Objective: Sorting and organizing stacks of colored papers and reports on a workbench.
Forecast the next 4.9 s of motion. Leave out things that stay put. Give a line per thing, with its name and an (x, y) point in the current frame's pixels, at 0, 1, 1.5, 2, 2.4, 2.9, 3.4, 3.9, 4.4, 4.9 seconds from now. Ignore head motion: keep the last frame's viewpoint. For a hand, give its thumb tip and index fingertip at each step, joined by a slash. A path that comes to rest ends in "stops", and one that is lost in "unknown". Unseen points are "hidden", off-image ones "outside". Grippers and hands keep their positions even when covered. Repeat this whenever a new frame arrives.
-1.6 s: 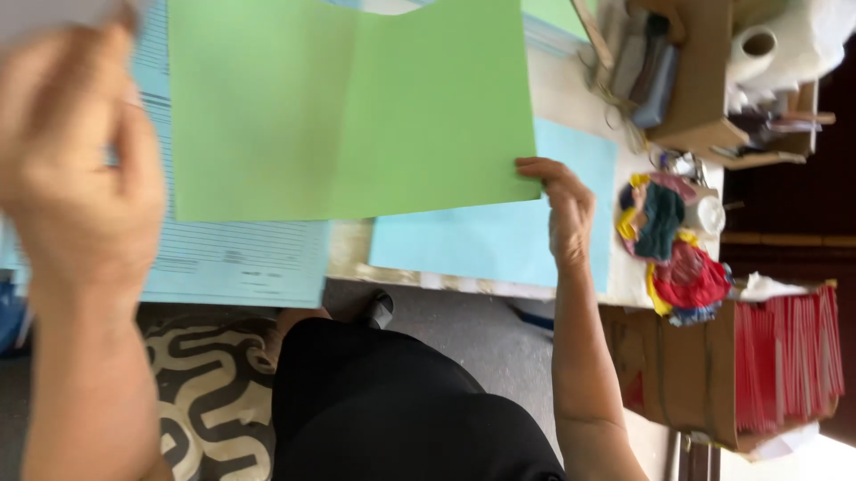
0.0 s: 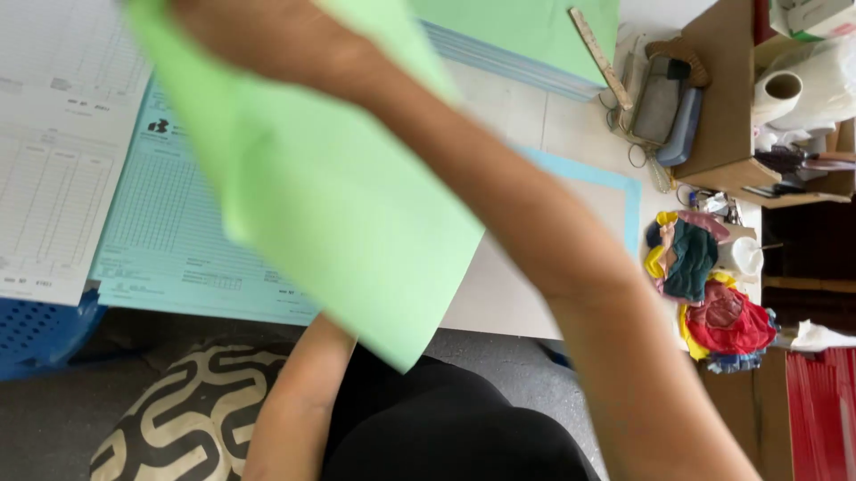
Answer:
smooth green cover sheet: (334, 180) (241, 172) stops
gray cardboard sheet: (508, 274) (490, 241) (479, 236) (446, 231) (440, 228) (442, 226) (469, 229) (496, 243) (546, 205) (555, 188)
bundle of blue and white forms: (595, 176) (595, 176) (595, 176) (564, 224) (538, 247) (543, 247) (612, 214) (647, 215) (569, 179) (580, 140)
left hand: (406, 171)/(405, 158) (403, 185)/(382, 149) (399, 166)/(389, 149) (564, 220)/(557, 205) (556, 221)/(558, 213) (556, 225)/(557, 213) (552, 223)/(555, 190) (487, 183)/(486, 150) (547, 185)/(557, 143) (540, 137)/(567, 117)
right hand: outside/(163, 5) (459, 185)/(465, 149) (601, 249)/(609, 249) (576, 241)/(579, 233) (563, 250)/(575, 235) (601, 256)/(602, 244) (588, 240)/(605, 223) (622, 257)/(634, 235) (682, 255)/(703, 237) (696, 226)/(730, 208)

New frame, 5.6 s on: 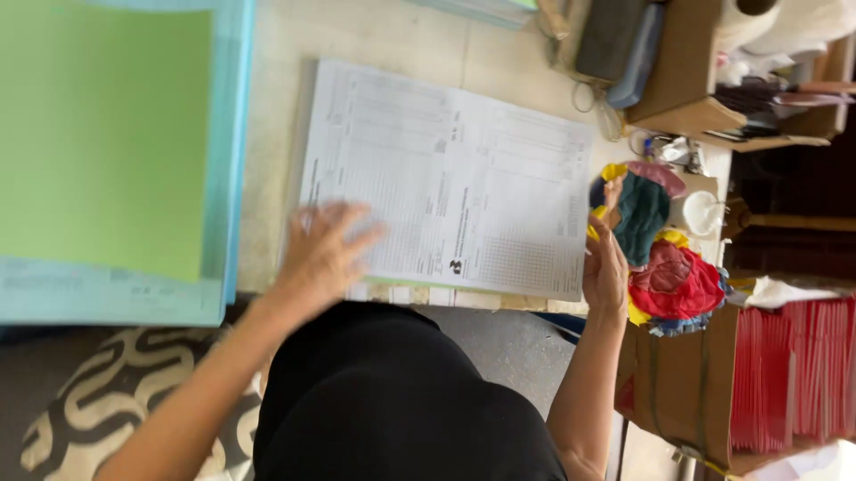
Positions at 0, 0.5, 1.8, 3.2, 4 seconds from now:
smooth green cover sheet: (100, 140) (72, 144) (461, 209) (444, 228) (446, 190)
bundle of blue and white forms: (448, 184) (447, 179) (313, 141) (469, 130) (468, 116)
left hand: (365, 258)/(385, 229) (215, 186)/(199, 163) (382, 252)/(356, 203) (342, 134)/(298, 93) (254, 158)/(244, 129)
right hand: (610, 236)/(596, 220) (586, 227)/(582, 216) (587, 205)/(569, 193) (585, 232)/(593, 212) (649, 261)/(684, 244)

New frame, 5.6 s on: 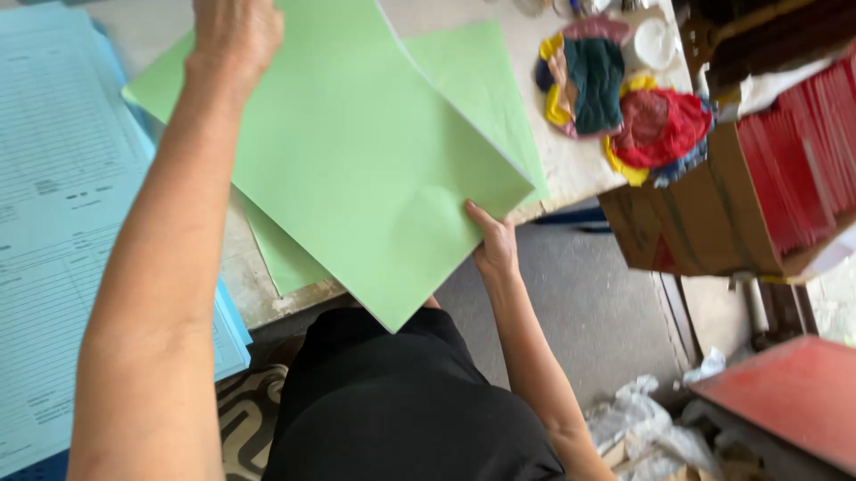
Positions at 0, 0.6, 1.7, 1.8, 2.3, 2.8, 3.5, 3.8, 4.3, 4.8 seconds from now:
smooth green cover sheet: (348, 147) (326, 140) (354, 169) (355, 171) (359, 183) (358, 191) (361, 193) (358, 190) (340, 168) (446, 142)
bundle of blue and white forms: (435, 87) (493, 187) (490, 205) (488, 204) (488, 205) (490, 204) (491, 205) (491, 203) (470, 135) (542, 85)
right hand: (472, 205)/(472, 193) (464, 241)/(468, 211) (550, 168)/(514, 181) (550, 168)/(513, 182) (549, 169)/(512, 184) (549, 169)/(513, 185) (550, 171)/(516, 185) (552, 170)/(517, 183) (508, 208)/(496, 196) (606, 198)/(609, 185)

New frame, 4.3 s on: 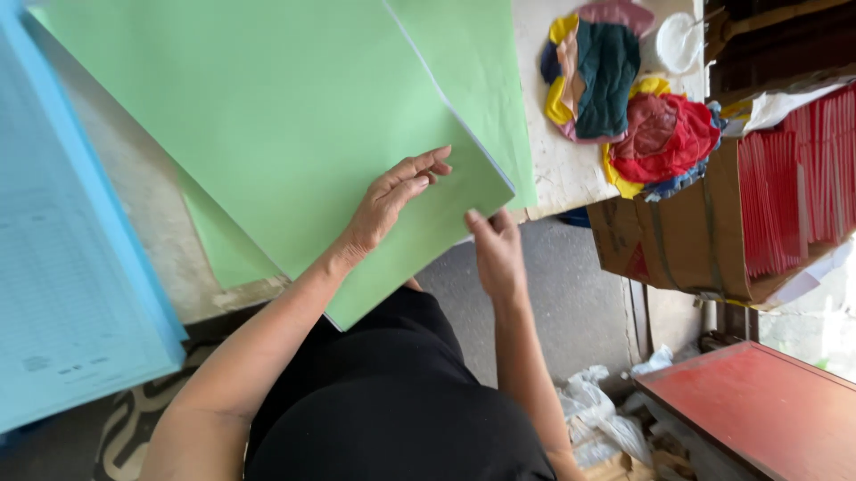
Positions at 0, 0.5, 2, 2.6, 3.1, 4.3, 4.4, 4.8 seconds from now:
smooth green cover sheet: (288, 120) (408, 108) outside outside outside outside outside outside
bundle of blue and white forms: (452, 110) (546, 68) outside outside outside outside outside outside
left hand: (423, 178)/(447, 151) outside (105, 33)/(80, 3) unknown
right hand: (479, 205)/(470, 187) (588, 219)/(596, 204) (571, 46)/(593, 19) outside outside outside outside outside

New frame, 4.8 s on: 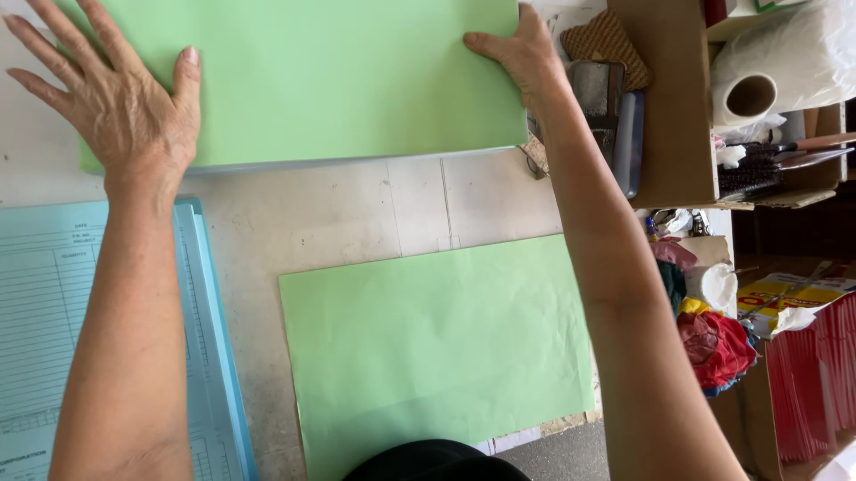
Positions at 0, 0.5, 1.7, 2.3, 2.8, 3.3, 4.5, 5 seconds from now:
smooth green cover sheet: (308, 60) outside stops
bundle of blue and white forms: (308, 80) (262, 59) (262, 59) hidden hidden hidden hidden hidden
wrinkled green sheet: (439, 354) (439, 354) (439, 354) (407, 287) (443, 248) (397, 231) (477, 172) (477, 172)
left hand: (195, 76)/(87, 10) (186, 53)/outside unknown
right hand: (465, 41)/(482, 18) (287, 96)/(292, 24) (546, 124)/(552, 132) (443, 286)/(452, 234) (424, 296)/(452, 261) (376, 287)/(415, 258) outside outside

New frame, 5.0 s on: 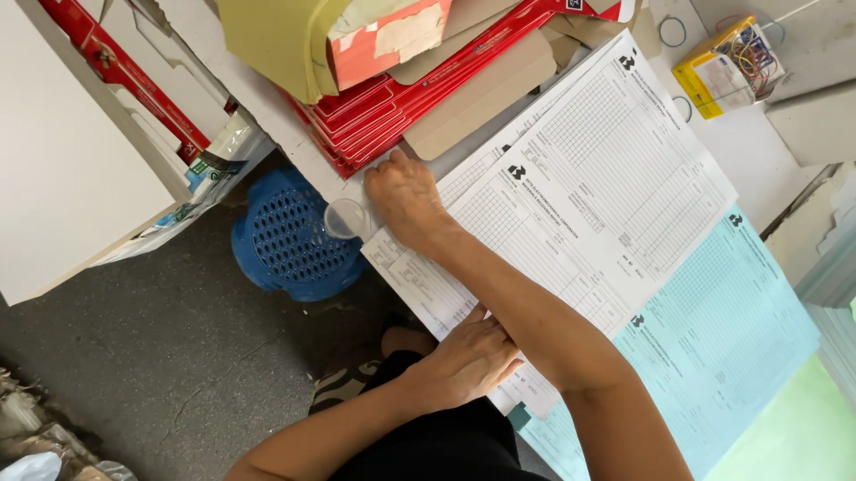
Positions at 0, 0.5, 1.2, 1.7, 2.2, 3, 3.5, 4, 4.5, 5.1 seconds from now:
white printed form: (588, 220) (588, 220) (588, 220) (535, 211) (541, 264) (650, 383) (829, 464) (622, 314) (629, 267) (744, 457)
white printed form: hidden hidden hidden hidden (462, 245) (510, 279) (502, 290) (447, 284) hidden hidden
blue printed form: (702, 347) (702, 347) (702, 347) (702, 347) (702, 347) (702, 347) (713, 420) (655, 347) (598, 274) (600, 316)
left hand: (520, 364)/(527, 341) (434, 359)/(447, 335) (393, 399)/(393, 357) (377, 358)/(356, 368) (428, 339)/(455, 349) (413, 297)/(450, 299) (431, 346)/(456, 361) (413, 344)/(429, 352) (427, 317)/(450, 284) (405, 327)/(437, 299)
right hand: (392, 196)/(384, 186) (391, 195)/(391, 181) (411, 396)/(405, 377) (443, 339)/(450, 323) (579, 341)/(587, 320) outside outside (540, 374)/(531, 366) (640, 434)/(722, 432) outside

